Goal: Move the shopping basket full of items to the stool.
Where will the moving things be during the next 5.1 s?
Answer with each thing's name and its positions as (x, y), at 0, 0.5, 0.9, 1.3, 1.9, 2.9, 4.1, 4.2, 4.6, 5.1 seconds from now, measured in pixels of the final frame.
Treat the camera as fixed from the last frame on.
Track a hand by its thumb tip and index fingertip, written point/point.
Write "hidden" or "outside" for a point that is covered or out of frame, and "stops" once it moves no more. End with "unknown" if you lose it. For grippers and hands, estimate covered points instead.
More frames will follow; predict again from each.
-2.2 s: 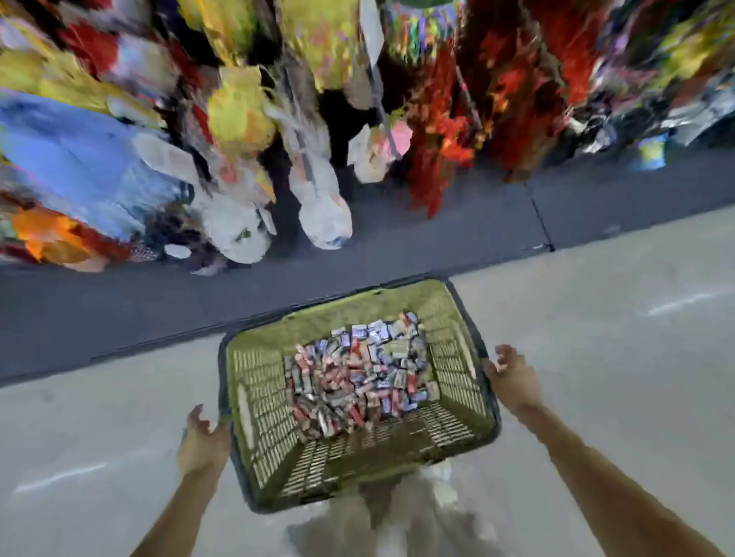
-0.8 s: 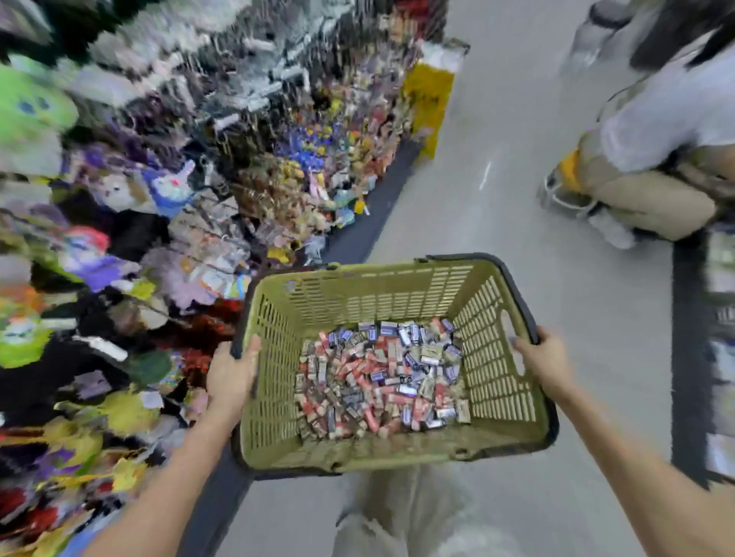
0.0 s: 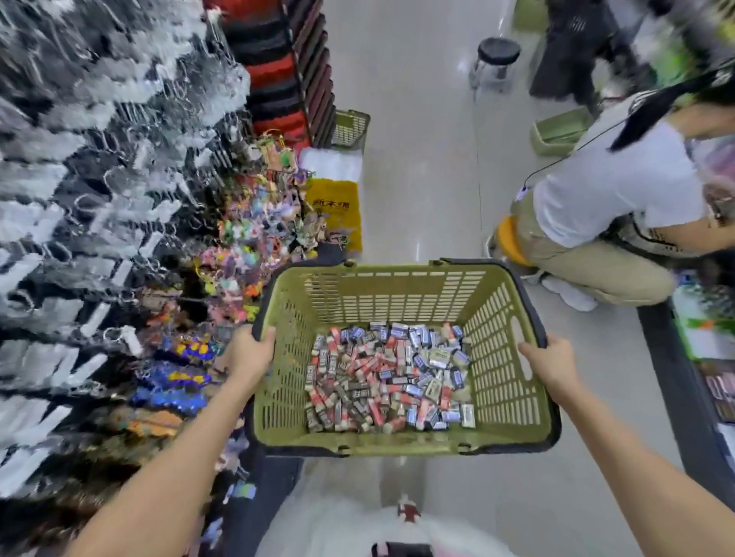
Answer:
olive green shopping basket: (402, 358) (421, 180) (445, 91) (457, 39) outside outside outside outside (573, 21) (567, 36)
left hand: (271, 327)/(265, 338) (335, 140)/(325, 151) (371, 62)/(370, 68) (398, 9)/(392, 18) outside outside outside outside outside (578, 4)/outside
right hand: (519, 345)/(523, 350) (513, 185)/(518, 180) (520, 85)/(524, 88) (520, 37)/(522, 37) outside outside outside outside (586, 23)/(586, 23) (582, 37)/(583, 42)

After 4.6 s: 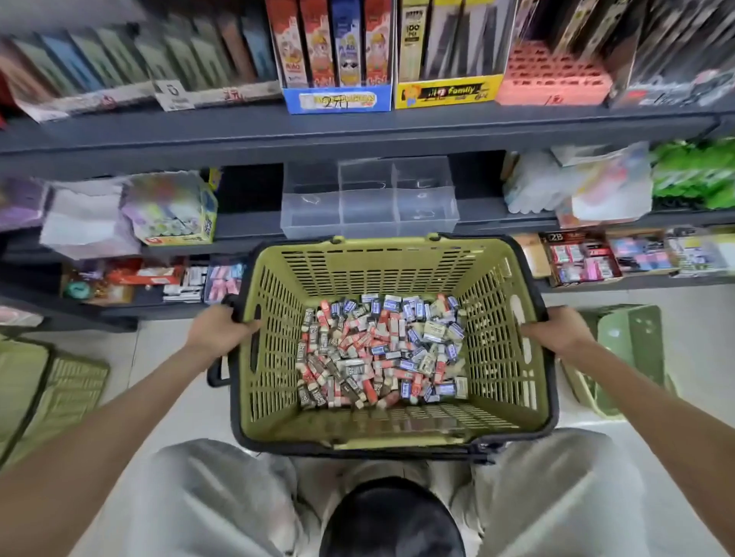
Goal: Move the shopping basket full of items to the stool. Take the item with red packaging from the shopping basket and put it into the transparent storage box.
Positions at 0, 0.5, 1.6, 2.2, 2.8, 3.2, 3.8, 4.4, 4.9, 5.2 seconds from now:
bunch of red-and-white erasers: hidden hidden hidden hidden (355, 310) (357, 313) (319, 295) (338, 306) (299, 308) (303, 310)
left hand: (262, 321)/(245, 337) (269, 317)/(253, 304) (266, 312)/(275, 270) (291, 305)/(297, 282) (370, 297)/(377, 302) (376, 304)/(378, 302) (336, 293)/(335, 282) (358, 300)/(355, 297) (316, 302)/(318, 299) (320, 304)/(322, 301)
right hand: (517, 330)/(528, 334) (493, 328)/(512, 326) (383, 347)/(369, 321) (381, 334)/(381, 317) (371, 299)/(365, 298) (358, 281)/(356, 304) (378, 336)/(383, 319) (379, 319)/(380, 313) (351, 341)/(348, 326) (344, 342)/(348, 330)

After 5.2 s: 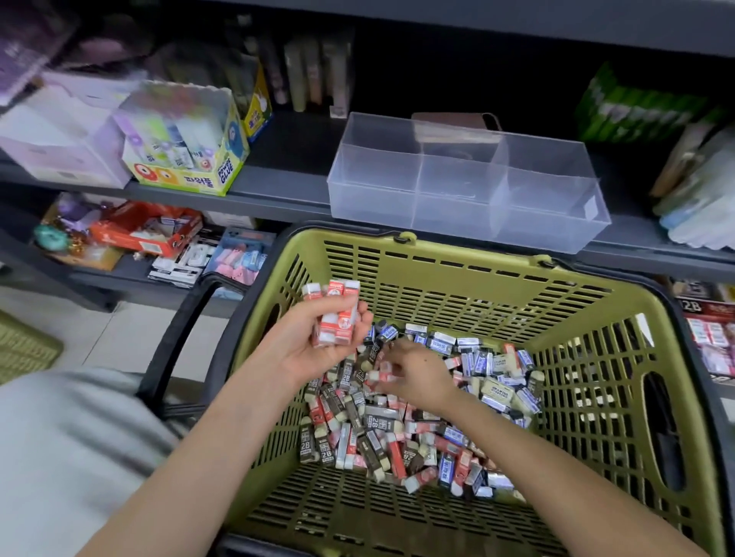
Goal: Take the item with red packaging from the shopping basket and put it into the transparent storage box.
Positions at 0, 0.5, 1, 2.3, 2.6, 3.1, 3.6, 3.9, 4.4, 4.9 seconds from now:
transparent divided storage box: (465, 184) (465, 184) (465, 184) (465, 184) (465, 184) (467, 183) (484, 194) stops
bunch of red-and-white erasers: (333, 311) (345, 320) (342, 320) (341, 310) (341, 320) (311, 155) (318, 159) (321, 164) (318, 168) (318, 170)
red-sleeved eraser: hidden hidden hidden hidden (406, 318) (478, 187) (451, 154) (377, 177) (366, 185) hidden
left hand: (364, 308)/(367, 304) (368, 305)/(380, 303) (379, 316)/(379, 302) (348, 277)/(364, 290) (351, 289)/(359, 296) (327, 125)/(323, 121) (322, 121)/(327, 131) (326, 134)/(327, 140) (321, 138)/(330, 144) (325, 137)/(342, 141)
right hand: (374, 386)/(382, 368) (381, 297)/(372, 300) (382, 296)/(373, 304) (380, 379)/(377, 368) (399, 324)/(397, 312) (481, 190)/(485, 185) (431, 149)/(433, 146) (360, 162)/(382, 176) (374, 181)/(369, 180) (324, 139)/(326, 146)

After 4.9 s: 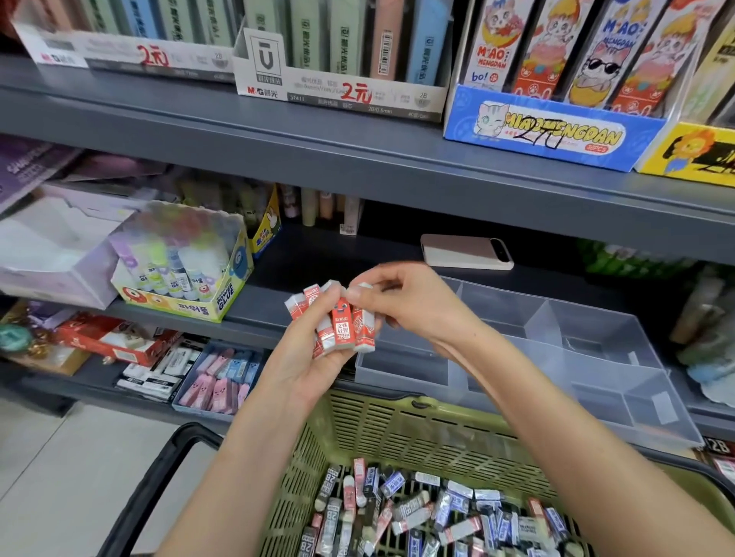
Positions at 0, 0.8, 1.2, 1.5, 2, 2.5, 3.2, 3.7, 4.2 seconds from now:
bunch of red-and-white erasers: (332, 318) (382, 296) (401, 301) (369, 305) (332, 313) (316, 307) (328, 307) (365, 302) (398, 307)
red-sleeved eraser: (363, 325) (459, 325) hidden hidden hidden hidden hidden hidden (473, 326)
red-sleeved eraser: hidden hidden (439, 306) (476, 295) (397, 312) (391, 317) hidden hidden hidden
red-sleeved eraser: hidden hidden hidden hidden hidden hidden (366, 303) (443, 300) (470, 331)
left hand: (344, 287)/(360, 285) (409, 270)/(406, 265) (441, 285)/(419, 277) (395, 280)/(386, 272) (350, 288)/(349, 277) (328, 296)/(339, 280) (337, 282)/(358, 274) (380, 281)/(392, 281) (418, 291)/(425, 291)
right hand: (342, 291)/(343, 293) (474, 320)/(461, 320) (422, 326)/(431, 310) (467, 300)/(469, 310) (391, 306)/(393, 298) (382, 310)/(399, 314) (356, 275)/(346, 278) (450, 285)/(460, 266) (482, 321)/(474, 315)

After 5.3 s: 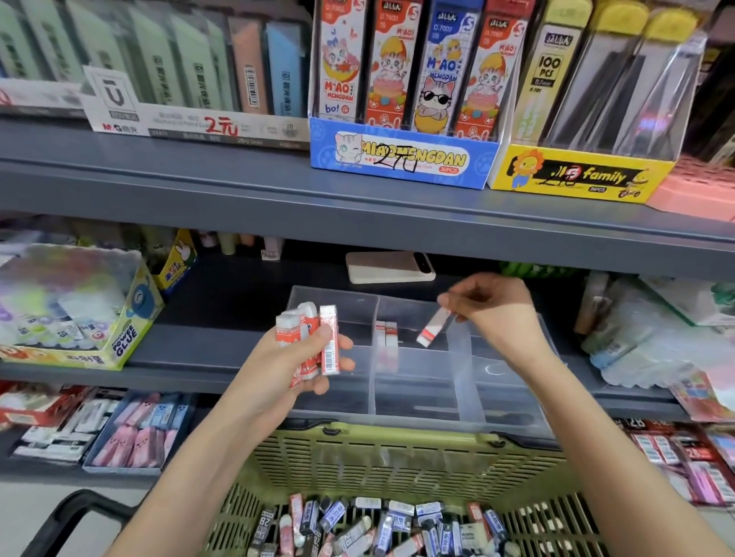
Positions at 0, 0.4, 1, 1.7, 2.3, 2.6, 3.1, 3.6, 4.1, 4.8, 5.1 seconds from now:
bunch of red-and-white erasers: (309, 341) (306, 340) (306, 339) (331, 329) (327, 337) (324, 339) (326, 339) (347, 334) (232, 323) (273, 366) (277, 368)
red-sleeved eraser: (434, 325) (425, 328) (403, 342) (404, 347) stops
red-sleeved eraser: (330, 340) (328, 340) (327, 337) (377, 327) (415, 342) (416, 345) (413, 346) hidden hidden hidden (421, 358)
red-sleeved eraser: hidden hidden hidden hidden (345, 339) (341, 341) (342, 340) (384, 356) (350, 313) (335, 350) (339, 354)
left hand: (330, 325)/(335, 317) (329, 326)/(336, 318) (329, 324)/(335, 315) (368, 317)/(379, 327) (358, 319)/(358, 321) (353, 321)/(357, 325) (353, 323)/(359, 326) (404, 344)/(397, 352) (270, 319)/(256, 321) (291, 395)/(305, 367) (313, 374)/(310, 361)
right hand: (436, 298)/(448, 299) (436, 310)/(442, 318) (407, 335)/(414, 340) (389, 300)/(385, 301) (430, 321)/(426, 328) (417, 327)/(403, 322) (435, 338)/(406, 336) (390, 332)/(386, 337) (360, 290)/(363, 286) (346, 330)/(338, 331) (348, 333)/(342, 332)

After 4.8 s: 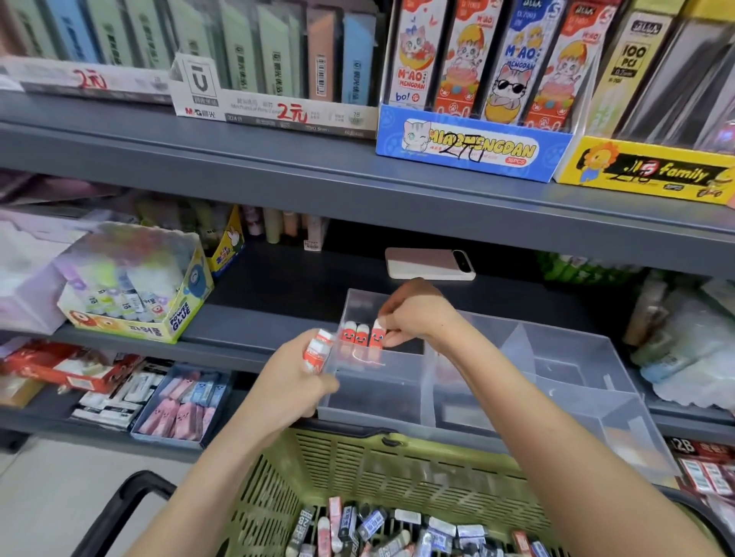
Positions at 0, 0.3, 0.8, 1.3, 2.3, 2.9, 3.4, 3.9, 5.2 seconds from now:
bunch of red-and-white erasers: (318, 350) (323, 352) (293, 338) hidden hidden hidden hidden hidden hidden
red-sleeved eraser: (377, 340) (378, 345) (359, 340) stops
red-sleeved eraser: hidden hidden hidden (414, 313) (479, 355) stops
red-sleeved eraser: hidden hidden hidden (361, 321) (458, 332) (495, 330) (474, 357) (471, 357) (482, 380)
left hand: (333, 380)/(349, 353) (357, 360)/(355, 348) (336, 344)/(320, 323) (397, 322)/(400, 326) (455, 311)/(452, 307) (479, 313)/(457, 301) (382, 342)/(362, 326) (363, 344)/(353, 324) (346, 524)/(357, 523)
right hand: (387, 322)/(379, 322) (388, 325)/(381, 324) (365, 297)/(350, 296) (434, 290)/(427, 301) (474, 331)/(482, 336) (484, 322)/(488, 297) (473, 345)/(466, 332) (466, 342)/(454, 336) outside/(400, 512)

